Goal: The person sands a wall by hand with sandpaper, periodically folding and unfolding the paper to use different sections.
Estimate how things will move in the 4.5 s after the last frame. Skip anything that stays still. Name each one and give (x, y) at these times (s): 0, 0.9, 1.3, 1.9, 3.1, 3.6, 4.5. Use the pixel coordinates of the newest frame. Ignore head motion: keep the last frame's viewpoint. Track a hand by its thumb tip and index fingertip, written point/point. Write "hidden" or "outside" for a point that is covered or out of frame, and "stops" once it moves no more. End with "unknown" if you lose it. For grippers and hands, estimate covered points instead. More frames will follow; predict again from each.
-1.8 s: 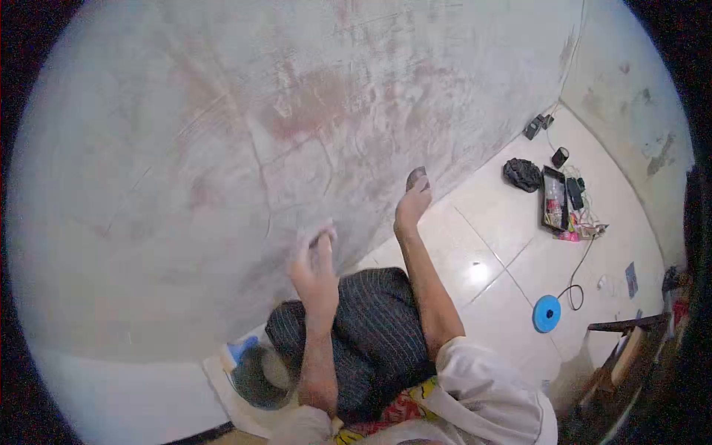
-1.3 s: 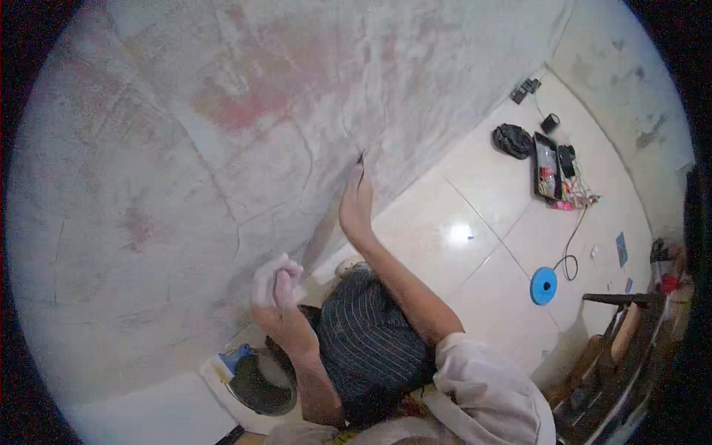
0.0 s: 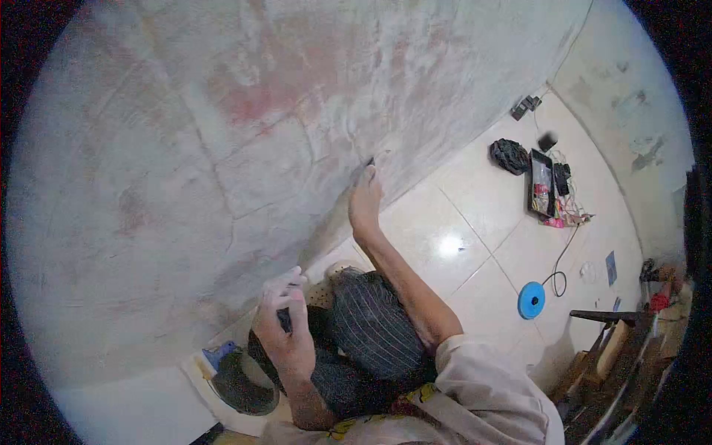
reddish-brown sandpaper: (369, 164) (362, 165) (368, 166) (383, 155) (405, 163) (384, 162) (387, 174)
left hand: (296, 286)/(294, 269) (285, 297)/(286, 280) (285, 288)/(290, 273) (294, 282)/(299, 265) (282, 286)/(289, 270) (294, 284)/(302, 276) (290, 296)/(294, 284)
right hand: (376, 156)/(379, 153) (364, 158)/(364, 156) (370, 157)/(376, 151) (381, 154)/(367, 162) (413, 157)/(403, 156) (376, 157)/(377, 159) (388, 158)/(382, 167)

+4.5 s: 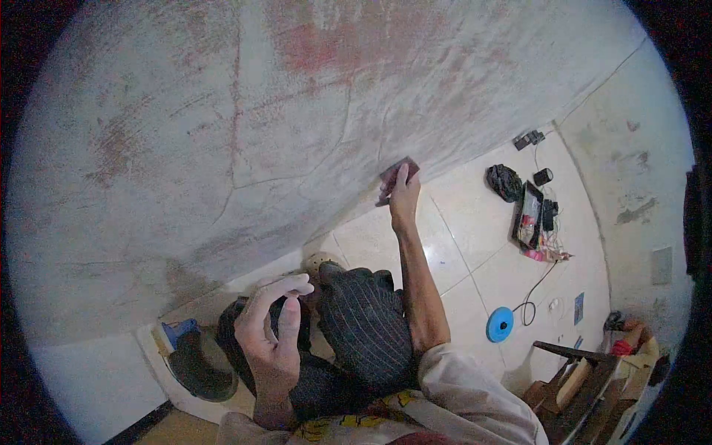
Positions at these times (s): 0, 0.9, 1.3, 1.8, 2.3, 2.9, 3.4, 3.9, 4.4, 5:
reddish-brown sandpaper: (398, 174) (416, 166) (420, 168) (388, 171) (277, 271) (271, 276) (258, 277) stops
left hand: (293, 293)/(298, 278) (292, 293)/(298, 279) (295, 294)/(299, 279) (288, 290)/(276, 259) (287, 293)/(240, 251) (269, 298)/(262, 276) (252, 291)/(249, 275) (253, 293)/(256, 276) (260, 294)/(260, 275) (257, 293)/(255, 273)
right hand: (404, 158)/(393, 166) (422, 156)/(417, 153) (428, 160)/(429, 157) (410, 173)/(403, 163) (292, 288)/(291, 275) (273, 286)/(277, 254) (278, 275)/(283, 270) (281, 273)/(286, 266) (280, 269)/(277, 254) (281, 273)/(274, 261)

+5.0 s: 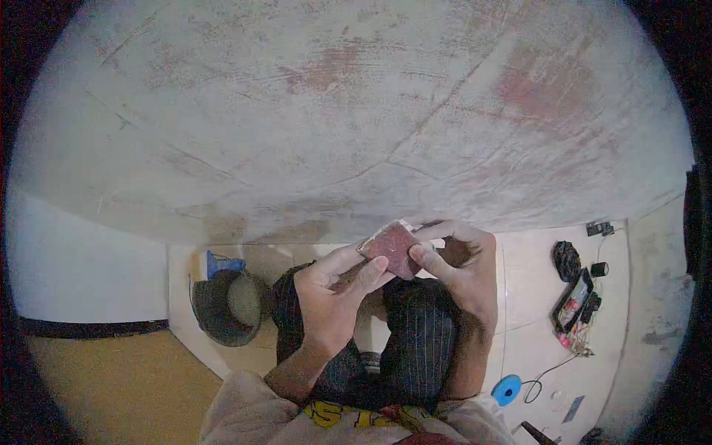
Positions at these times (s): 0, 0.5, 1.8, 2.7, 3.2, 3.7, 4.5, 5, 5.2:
left hand: (380, 257)/(380, 240) (368, 251)/(362, 235) (389, 264)/(381, 242) (386, 265)/(378, 240) (383, 267)/(380, 246) (374, 265)/(367, 247) stops
right hand: (415, 248)/(412, 236) (424, 247)/(421, 222) (417, 254)/(426, 236) (413, 256)/(412, 228) (413, 254)/(419, 225) (407, 259)/(416, 257) (407, 264)/(414, 246) (401, 277)/(408, 253) (398, 278)/(404, 257)

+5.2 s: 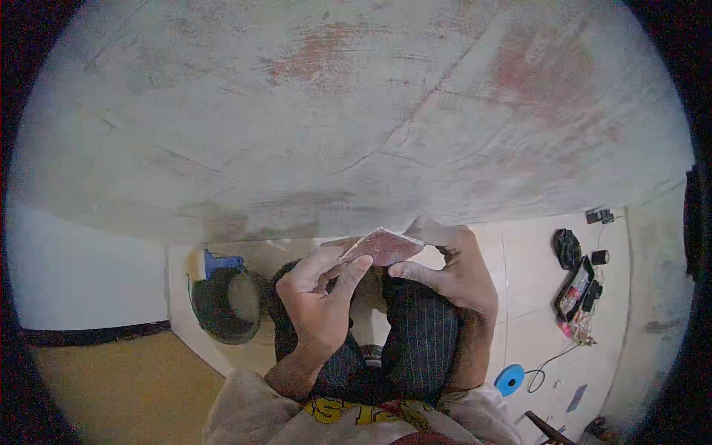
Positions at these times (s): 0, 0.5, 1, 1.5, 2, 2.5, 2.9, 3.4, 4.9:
reddish-brown sandpaper: (382, 246) (387, 237) (385, 231) (392, 238) (390, 246) (383, 267) (380, 268) (386, 265) (376, 246)
left hand: (365, 255)/(357, 239) (367, 249)/(364, 237) (381, 258)/(369, 230) (391, 264)/(368, 213) (382, 258)/(375, 244) (377, 262)/(369, 248) (368, 254)/(353, 238) (371, 255)/(358, 245) (366, 244)/(356, 232)
right hand: (393, 273)/(399, 251) (404, 260)/(412, 198) (420, 234)/(422, 208) (416, 230)/(419, 216) (399, 252)/(399, 240) (397, 259)/(397, 248) (397, 262)/(400, 254) (403, 255)/(409, 251) (406, 249)/(408, 250)

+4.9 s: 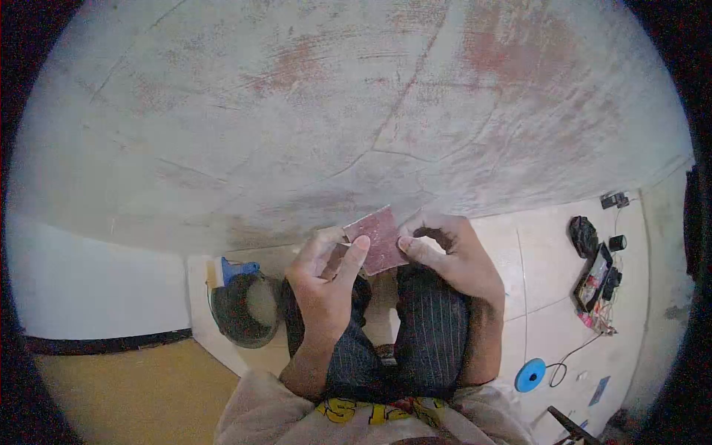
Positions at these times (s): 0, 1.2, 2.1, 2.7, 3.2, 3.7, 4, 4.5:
reddish-brown sandpaper: (374, 240) (547, 191) (506, 173) (513, 175) (519, 178) (520, 176) (506, 174) (503, 170)
left hand: (364, 238)/(354, 228) (368, 240)/(368, 225) (364, 242)/(368, 229) (383, 240)/(390, 229) (385, 239)/(388, 227) (380, 240)/(383, 227) (375, 238)/(379, 226) (382, 237)/(384, 229)
right hand: (403, 241)/(407, 242) (546, 182)/(544, 186) (510, 170)/(512, 169) (516, 173)/(516, 171) (519, 170)/(516, 171) (512, 168)/(516, 163) (510, 168)/(507, 169) (503, 168)/(503, 165)

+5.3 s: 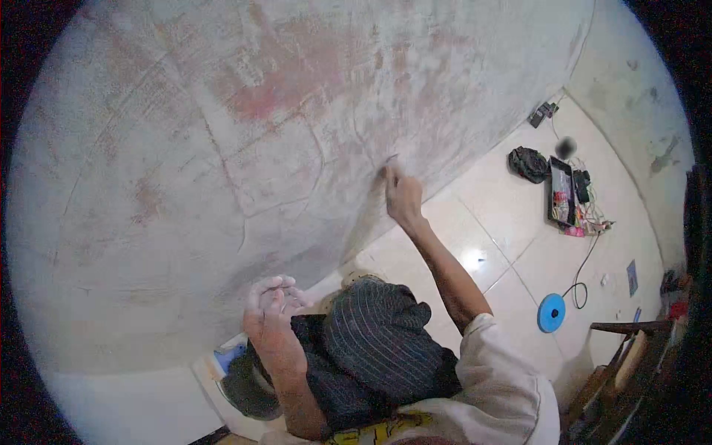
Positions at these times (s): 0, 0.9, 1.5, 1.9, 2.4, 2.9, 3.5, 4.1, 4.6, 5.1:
reddish-brown sandpaper: (388, 165) (393, 164) (404, 158) (408, 158) (415, 155) (398, 162) (394, 164) (393, 165) (393, 165) (394, 172)
left hand: (279, 289)/(281, 278) (282, 292)/(283, 281) (283, 291)/(287, 280) (283, 291)/(286, 279) (298, 289)/(304, 279) (289, 290)/(294, 278) (283, 298)/(287, 284) (283, 299)/(289, 286) (287, 297)/(292, 286) (276, 312)/(282, 298)
right hand: (391, 161)/(390, 165) (398, 158)/(398, 165) (401, 151)/(398, 151) (405, 153)/(398, 163) (407, 148)/(405, 155) (394, 156)/(393, 163) (392, 156)/(391, 166) (392, 157)/(389, 166) (396, 157)/(382, 166) (394, 162)/(388, 171)

